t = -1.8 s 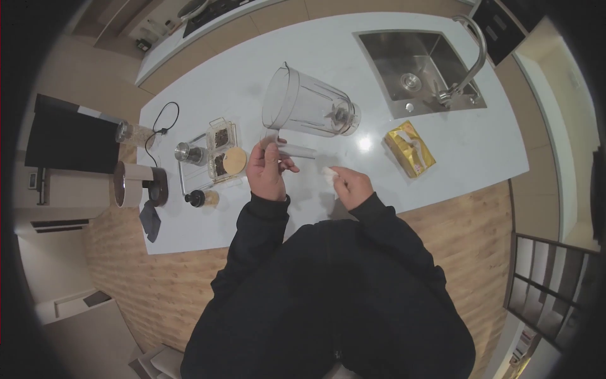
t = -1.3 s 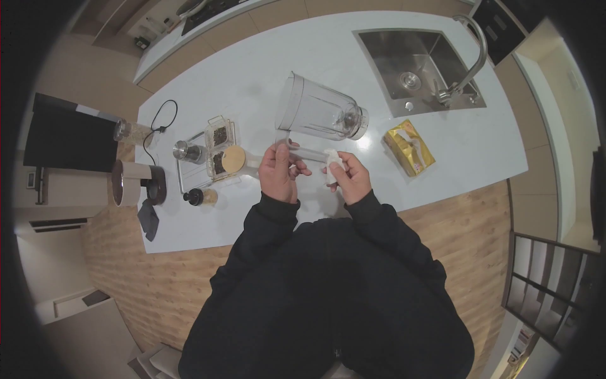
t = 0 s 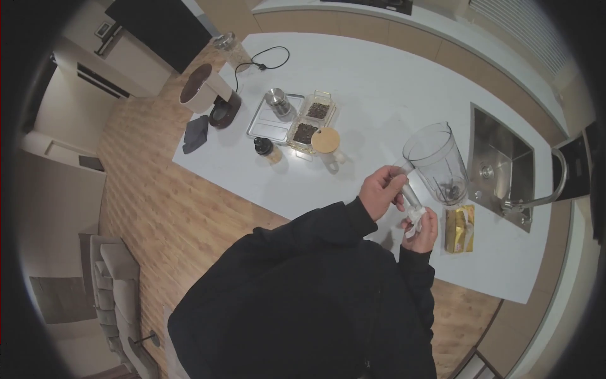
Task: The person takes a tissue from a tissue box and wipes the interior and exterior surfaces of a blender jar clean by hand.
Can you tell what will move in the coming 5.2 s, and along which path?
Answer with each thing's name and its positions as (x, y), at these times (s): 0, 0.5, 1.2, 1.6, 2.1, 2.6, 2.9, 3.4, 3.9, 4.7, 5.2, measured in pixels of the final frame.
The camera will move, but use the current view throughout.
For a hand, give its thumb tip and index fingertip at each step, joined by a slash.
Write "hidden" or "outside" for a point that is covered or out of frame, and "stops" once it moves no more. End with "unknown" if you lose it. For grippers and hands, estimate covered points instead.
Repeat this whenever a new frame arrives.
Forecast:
clear blender jar: (439, 165) (437, 170) (437, 174) (431, 171) (450, 189) (449, 193) (447, 185) (446, 186) (446, 184) (438, 182) (431, 169)
white tissue: (415, 220) (412, 225) (409, 228) (401, 225) (414, 235) (414, 238) (413, 226) (415, 225) (419, 226) (405, 227) (417, 230)
left hand: (401, 173)/(403, 176) (404, 179)/(403, 183) (404, 181)/(403, 184) (390, 181)/(392, 182) (407, 189)/(411, 190) (409, 192)/(411, 194) (408, 185)/(408, 189) (406, 182)/(406, 191) (407, 184)/(407, 189) (397, 180)/(401, 186) (387, 165)/(396, 175)
right hand: (425, 209)/(420, 206) (421, 213)/(416, 203) (420, 215)/(403, 216) (414, 216)/(400, 220) (416, 226)/(414, 219) (417, 226)/(412, 227) (422, 219)/(417, 220) (414, 227)/(416, 219) (422, 225)/(420, 211) (415, 220)/(404, 219) (422, 222)/(411, 224)

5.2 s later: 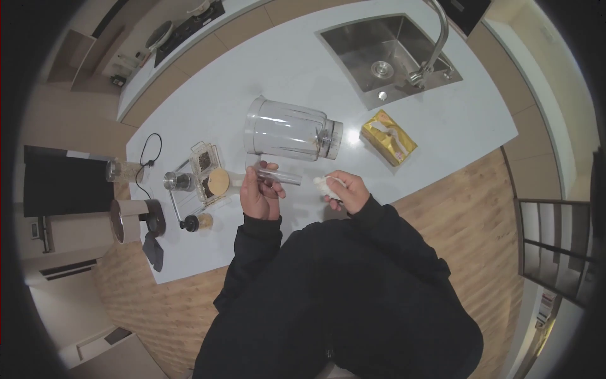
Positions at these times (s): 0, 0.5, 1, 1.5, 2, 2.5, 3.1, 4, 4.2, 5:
clear blender jar: (291, 131) (272, 124) (268, 120) (265, 125) (278, 131) (281, 128) (282, 130) (287, 133) (281, 132) (263, 127)
white tissue: (328, 188) (342, 123) (331, 156) (341, 146) (338, 139) (333, 139) (319, 155) (322, 135) (316, 145) (331, 148)
left hand: (249, 167)/(268, 164) (228, 163)/(248, 161) (228, 165)/(246, 163) (224, 166)/(243, 162) (231, 169)/(251, 166) (238, 172)/(254, 166) (242, 171)/(257, 168) (250, 172)/(263, 172) (243, 169)/(261, 170) (221, 167)/(242, 162)
right hand: (325, 178)/(319, 187) (343, 125)/(346, 120) (326, 157)/(322, 154) (352, 139)/(343, 133) (344, 141)/(344, 131) (339, 143)/(337, 140) (323, 156)/(325, 155) (323, 144)/(323, 142) (324, 149)/(324, 149) (336, 140)/(332, 142)

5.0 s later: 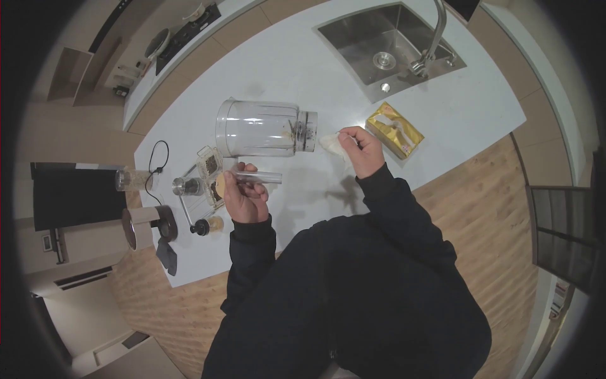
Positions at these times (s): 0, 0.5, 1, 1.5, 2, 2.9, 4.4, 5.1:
clear blender jar: (264, 129) (262, 134) (263, 133) (254, 134) (258, 132) (258, 141) (265, 140) (259, 138)
white tissue: (334, 145) (317, 164) (305, 176) (307, 147) (307, 191) (319, 170) (314, 183) (311, 183)
left hand: (225, 172)/(245, 165) (226, 161)/(236, 167) (221, 152)/(235, 159) (217, 155)/(231, 166) (212, 155)/(228, 165) (215, 165)/(232, 168) (217, 163)/(232, 163) (212, 159)/(233, 174)
right hand: (338, 137)/(335, 139) (318, 156)/(313, 146) (311, 172)/(304, 170) (328, 145)/(313, 145) (303, 179)/(298, 176) (326, 167)/(320, 164) (316, 175)/(319, 179) (316, 172)/(310, 167)

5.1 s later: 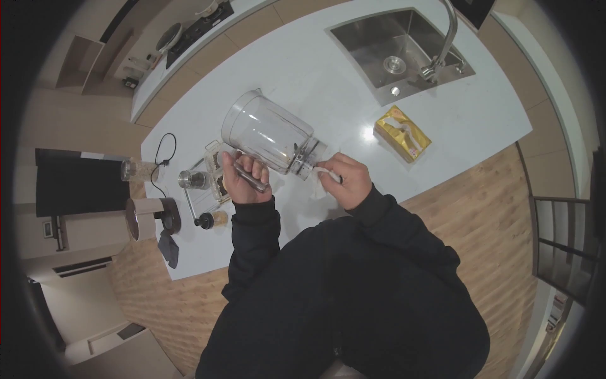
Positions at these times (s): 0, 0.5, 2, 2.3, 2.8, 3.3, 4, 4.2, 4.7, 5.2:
clear blender jar: (271, 134) (271, 131) (278, 137) (283, 136) (275, 137) (253, 120) (262, 122) (266, 125) (263, 126) (269, 113)
white tissue: (320, 180) (316, 191) (334, 170) (340, 161) (343, 163) (332, 165) (307, 179) (319, 165) (333, 134) (304, 178)
left hand: (223, 151)/(244, 167) (223, 152)/(239, 156) (227, 160)/(246, 166) (235, 153)/(250, 162) (220, 160)/(240, 160) (210, 145)/(228, 155) (217, 148)/(236, 150) (219, 148)/(237, 149) (217, 146)/(238, 155) (220, 137)/(247, 153)
right hand: (326, 169)/(320, 164) (317, 181)/(311, 174) (328, 160)/(335, 163) (342, 153)/(347, 158) (336, 156)/(337, 155) (326, 155)/(332, 166) (311, 166)/(308, 165) (320, 158)/(319, 158) (341, 137)/(340, 133) (300, 177)/(291, 174)

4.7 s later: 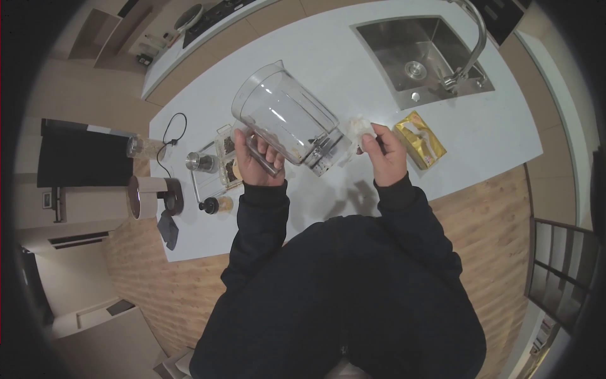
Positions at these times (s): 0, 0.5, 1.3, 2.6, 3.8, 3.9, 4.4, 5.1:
clear blender jar: (287, 116) (294, 103) (302, 121) (300, 130) (334, 133) (331, 117) (317, 126) (307, 132)
white tissue: (358, 133) (324, 174) (354, 143) (365, 164) (342, 198) (355, 203) (394, 186) (393, 179)
left hand: (236, 130)/(257, 141) (240, 121)/(267, 141) (245, 131)/(255, 138) (241, 140)/(256, 150) (258, 139)/(275, 151) (275, 137)/(275, 137) (306, 153)/(296, 143) (302, 156)/(291, 151)
right hand: (366, 136)/(365, 132) (320, 172)/(310, 168) (355, 142)/(354, 146) (363, 147)/(354, 140) (345, 178)/(325, 197) (357, 188)/(329, 213) (396, 185)/(380, 180) (393, 175)/(381, 173)

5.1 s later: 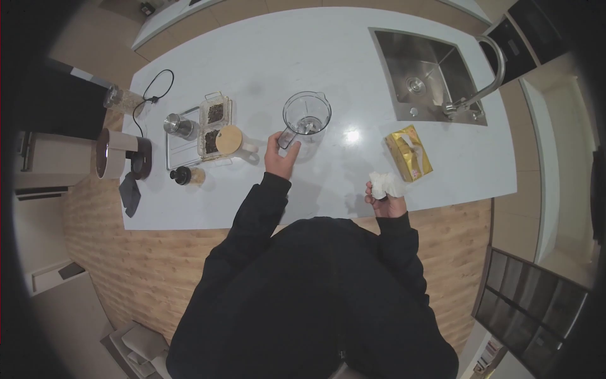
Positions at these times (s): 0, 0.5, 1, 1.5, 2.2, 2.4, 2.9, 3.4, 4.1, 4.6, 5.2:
clear blender jar: (307, 119) (259, 111) (222, 107) (200, 113) (165, 157) (166, 159) (153, 182) (195, 150) (291, 85) (298, 82) (297, 83)
white tissue: (383, 185) (351, 151) (335, 126) (302, 150) (268, 125) (297, 134) (272, 72) (279, 103) (335, 178) (341, 182) (315, 163)
left hand: (296, 142)/(285, 135) (259, 142)/(253, 140) (214, 141)/(205, 126) (192, 154)/(186, 142) (160, 205)/(158, 191) (158, 204)/(160, 191) (152, 229)/(147, 218) (175, 205)/(168, 199) (290, 108)/(286, 118) (300, 114)/(294, 113) (251, 194)/(252, 191)
right hand: (385, 181)/(372, 176) (362, 148)/(363, 153) (338, 133)/(333, 126) (311, 143)/(305, 139) (280, 113)/(274, 111) (294, 130)/(298, 130) (283, 66)/(280, 62) (274, 101)/(280, 100) (339, 176)/(346, 179) (342, 177)/(350, 180) (319, 159)/(327, 160)

